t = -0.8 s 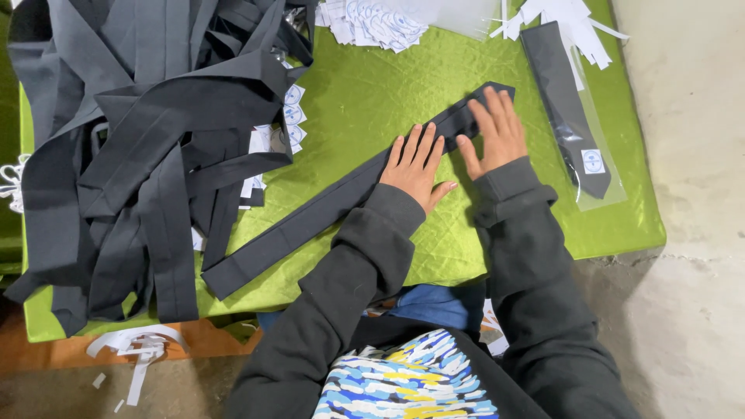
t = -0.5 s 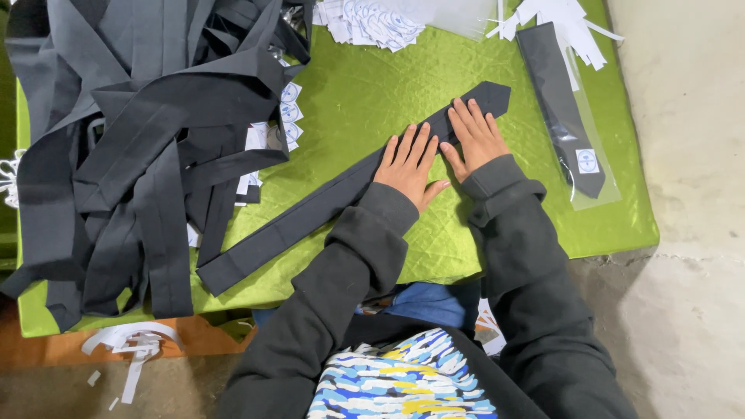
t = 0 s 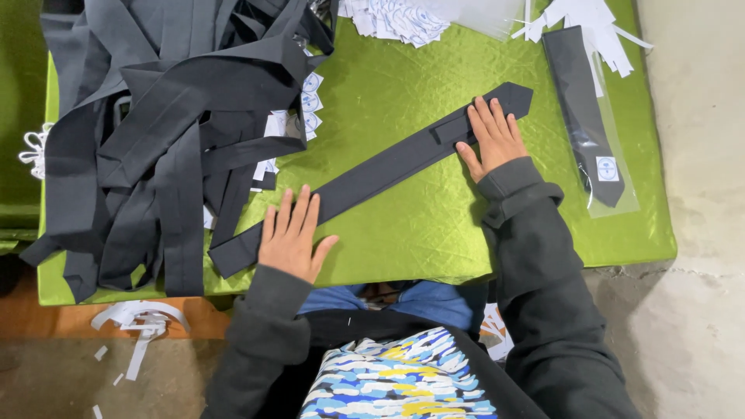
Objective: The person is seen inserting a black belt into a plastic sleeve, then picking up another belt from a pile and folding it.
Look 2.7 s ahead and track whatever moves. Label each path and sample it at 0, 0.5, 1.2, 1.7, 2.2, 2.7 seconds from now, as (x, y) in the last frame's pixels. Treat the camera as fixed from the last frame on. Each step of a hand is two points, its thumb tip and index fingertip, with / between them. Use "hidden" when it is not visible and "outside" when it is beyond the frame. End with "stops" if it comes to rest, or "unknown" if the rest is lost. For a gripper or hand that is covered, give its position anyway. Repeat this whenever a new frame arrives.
left hand: (337, 237)/(317, 197) (283, 254)/(245, 218) (414, 205)/(386, 150) (404, 185)/(364, 140) (324, 217)/(293, 187) (222, 250)/(197, 239)

